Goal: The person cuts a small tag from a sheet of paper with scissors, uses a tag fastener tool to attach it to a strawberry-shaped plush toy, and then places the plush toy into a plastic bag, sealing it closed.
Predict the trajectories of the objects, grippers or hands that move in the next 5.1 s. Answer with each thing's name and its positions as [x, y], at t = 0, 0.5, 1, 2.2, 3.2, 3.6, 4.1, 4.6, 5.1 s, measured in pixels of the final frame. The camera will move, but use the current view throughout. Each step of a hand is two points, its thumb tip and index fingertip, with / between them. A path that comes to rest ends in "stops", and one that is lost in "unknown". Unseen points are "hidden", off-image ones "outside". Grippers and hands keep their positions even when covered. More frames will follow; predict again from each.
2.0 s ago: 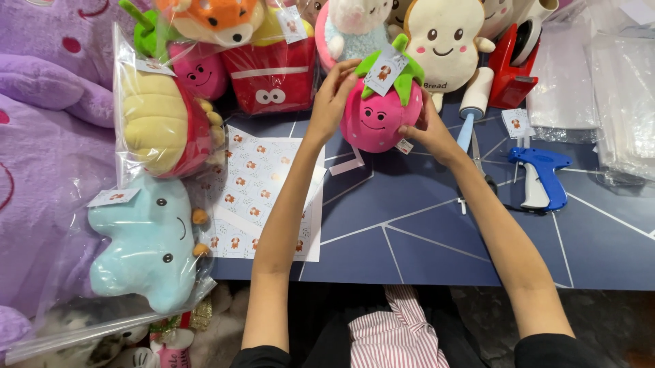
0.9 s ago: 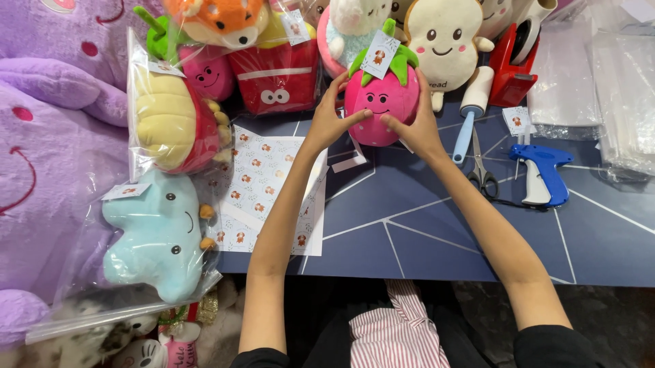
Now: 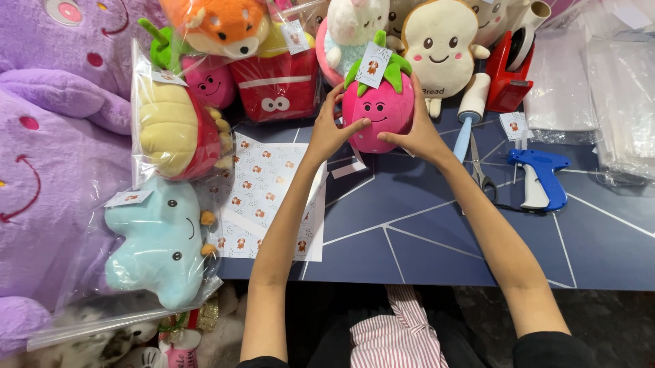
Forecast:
pink strawberry plush toy with tag: [378, 109] [379, 109] [381, 109] [401, 103] [406, 98] stops
clear plastic bag: hidden hidden hidden hidden hidden hidden [592, 72] [580, 63] [588, 65]
left hand: [371, 119]/[343, 81] [366, 120]/[345, 81] [364, 118]/[343, 81] [379, 134]/[365, 106] [379, 125]/[371, 101] [373, 121]/[368, 100] [428, 152]/[433, 146] [456, 139]/[460, 131] [456, 141]/[461, 134]
right hand: [371, 136]/[411, 68] [375, 118]/[415, 68] [385, 141]/[418, 89] [414, 134]/[434, 93] [428, 139]/[447, 98] [434, 136]/[448, 100] [575, 119]/[569, 107] [568, 117]/[566, 105] [615, 92]/[621, 91]

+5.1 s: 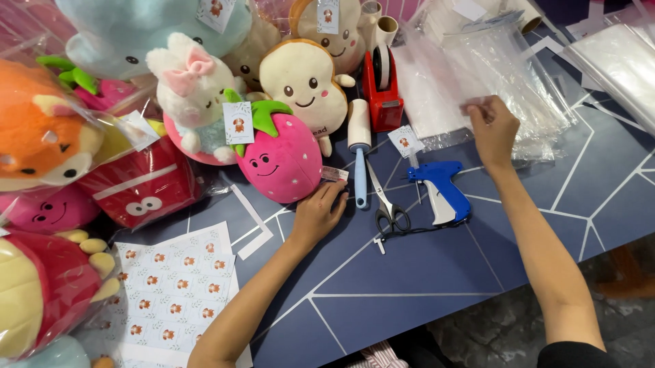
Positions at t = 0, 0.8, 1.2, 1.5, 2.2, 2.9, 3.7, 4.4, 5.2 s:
clear plastic bag: [435, 87] [294, 191] [263, 208] [265, 227] [273, 238] [250, 271] [254, 278] [276, 290] [271, 210]
left hand: [345, 194]/[346, 186] [197, 228]/[180, 207] [188, 237]/[186, 245] [189, 244]/[190, 238] [179, 246]/[175, 248] [175, 260]/[164, 247] [147, 273]/[162, 264] [188, 260]/[174, 230] [174, 175]/[172, 172]
right hand: [466, 106]/[470, 104] [365, 182]/[357, 185] [335, 187]/[331, 183] [329, 199]/[334, 205] [356, 184]/[350, 182] [338, 241]/[334, 251] [317, 250]/[303, 223] [321, 220]/[315, 220] [310, 119]/[313, 127]

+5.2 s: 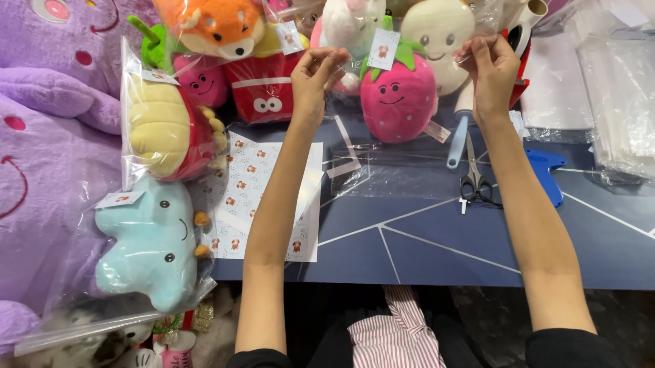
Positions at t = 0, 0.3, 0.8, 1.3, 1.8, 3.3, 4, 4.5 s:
pink strawberry plush toy with tag: [398, 96] [398, 96] [398, 96] [396, 94] [402, 92] [383, 103] [378, 117] [377, 130]
clear plastic bag: [397, 118] [391, 147] [387, 167] [382, 189] [380, 194] [375, 184] [375, 194] [375, 190]
left hand: [337, 54]/[335, 52] [329, 87]/[321, 98] [337, 103]/[338, 94] [339, 118]/[342, 120] [330, 133]/[325, 132] [333, 127]/[340, 107] [367, 159]/[341, 95] [372, 151]/[346, 87]
right hand: [476, 36]/[472, 47] [461, 70]/[447, 89] [445, 105]/[435, 124] [411, 68]/[430, 44] [398, 86]/[422, 44] [405, 105]/[417, 62] [385, 121]/[414, 63] [393, 127]/[402, 75]

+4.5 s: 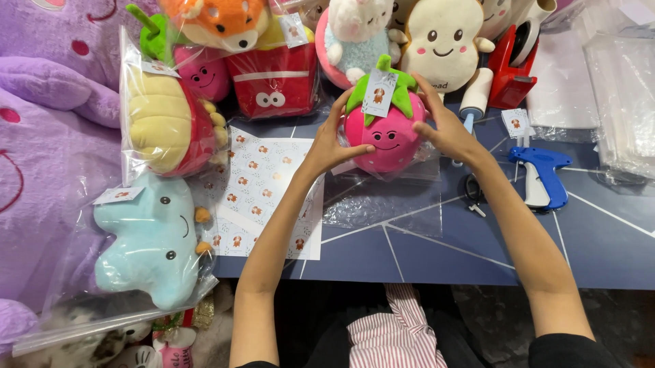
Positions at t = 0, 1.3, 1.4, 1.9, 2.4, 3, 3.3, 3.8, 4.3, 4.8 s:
pink strawberry plush toy with tag: [385, 128] [400, 124] [400, 127] [394, 132] [381, 136] [382, 119] [379, 127] stops
clear plastic bag: [383, 189] [404, 183] [406, 185] [406, 194] [391, 194] [390, 158] [385, 156] [385, 149] stops
left hand: [381, 149]/[355, 82] [379, 153]/[369, 127] [374, 149]/[367, 136] [355, 122]/[350, 124] [343, 117]/[348, 111] [340, 74]/[348, 83] [346, 74]/[349, 79] [336, 66]/[344, 72] [363, 84]/[365, 54] [361, 71]/[370, 63]
right hand: [403, 125]/[412, 71] [444, 114]/[447, 117] [444, 111]/[447, 116] [441, 102]/[442, 102] [415, 106]/[411, 110] [415, 64]/[409, 72] [410, 65]/[403, 71] [415, 59]/[413, 68] [407, 68]/[406, 77] [408, 67]/[406, 75]

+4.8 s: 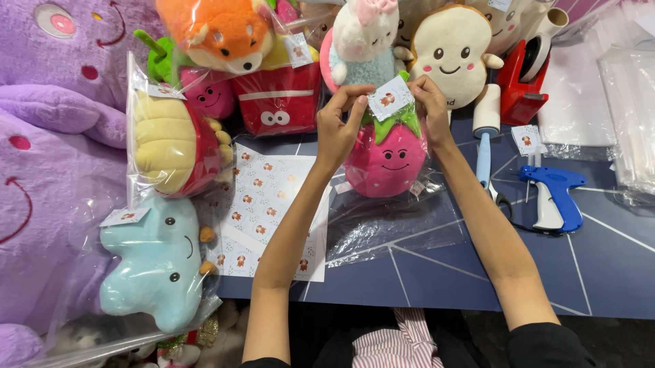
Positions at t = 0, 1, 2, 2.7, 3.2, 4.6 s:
pink strawberry plush toy with tag: [385, 150] [388, 158] [382, 167] [371, 152] [369, 151] [359, 158]
clear plastic bag: [392, 174] [391, 169] [384, 166] [378, 126] [376, 117] [369, 123]
left hand: [365, 97]/[373, 89] [352, 114]/[353, 104] [341, 113]/[364, 114] [313, 83]/[311, 68] [283, 80]/[297, 74] [280, 79]/[294, 81]
right hand: [413, 89]/[411, 97] [428, 69]/[425, 81] [440, 109]/[427, 97] [462, 81]/[466, 81] [490, 64]/[477, 67] [491, 92]/[447, 107]

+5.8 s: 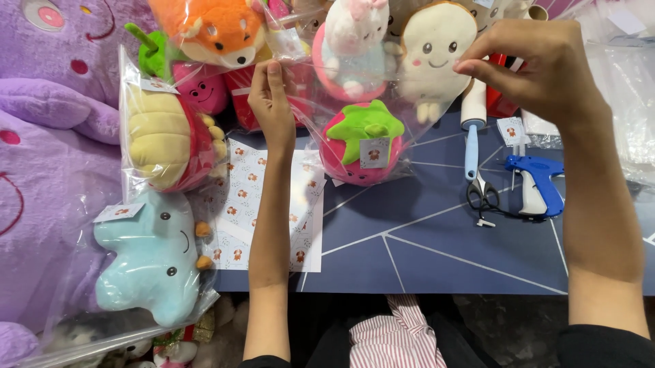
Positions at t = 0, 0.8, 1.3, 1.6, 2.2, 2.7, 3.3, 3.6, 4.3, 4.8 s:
pink strawberry plush toy with tag: [361, 145] [363, 144] [365, 142] [367, 140] [398, 161] [393, 174] [384, 162] [384, 162] [389, 140] [387, 140]
clear plastic bag: [366, 97] [370, 95] [373, 93] [377, 94] [400, 131] [414, 129] [392, 111] [392, 110] [396, 95] [393, 97]
left hand: [273, 65]/[290, 69] [266, 64]/[287, 42] [314, 130]/[320, 134] [311, 130]/[316, 133] [408, 146]/[378, 122] [388, 118]/[359, 87] [344, 100]/[336, 94] [328, 88]/[330, 93] [340, 141]/[339, 141] [318, 121]/[320, 102]
right hand: [453, 71]/[464, 70] [457, 54]/[463, 61] [477, 44]/[476, 53] [487, 44]/[482, 50] [417, 52]/[423, 67] [357, 29]/[378, 36] [511, 42]/outside [471, 58]/[463, 69] [494, 52]/[471, 63] [493, 53]/[469, 63]

